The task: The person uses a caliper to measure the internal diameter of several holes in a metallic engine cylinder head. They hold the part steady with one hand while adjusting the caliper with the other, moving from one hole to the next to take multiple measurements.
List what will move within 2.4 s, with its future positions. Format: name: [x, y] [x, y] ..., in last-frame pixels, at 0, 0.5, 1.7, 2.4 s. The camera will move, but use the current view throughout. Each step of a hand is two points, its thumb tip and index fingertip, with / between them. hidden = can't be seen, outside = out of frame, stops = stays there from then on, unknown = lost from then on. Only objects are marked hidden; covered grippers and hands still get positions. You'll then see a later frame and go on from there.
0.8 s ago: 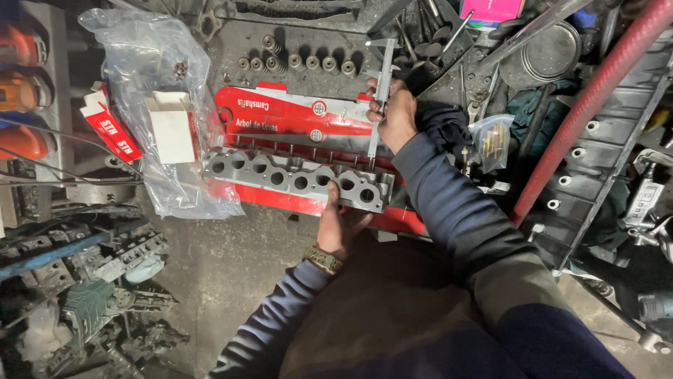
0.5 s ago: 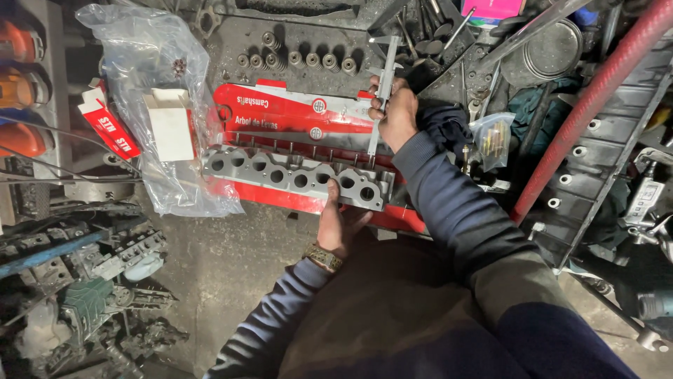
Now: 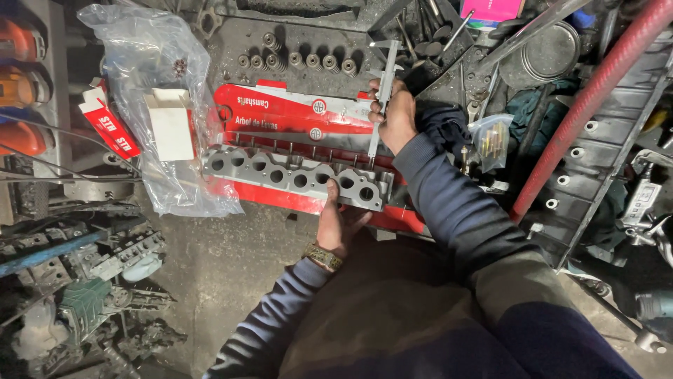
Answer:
silver vernier caliper: [384, 96] [385, 92] [330, 160] [346, 181]
left hand: [327, 171]/[346, 196] [327, 172]/[346, 196] [337, 177]/[358, 182] [214, 202]/[251, 181]
right hand: [394, 82]/[372, 84] [395, 72]/[372, 79] [315, 164]/[302, 145] [329, 187]/[311, 166]

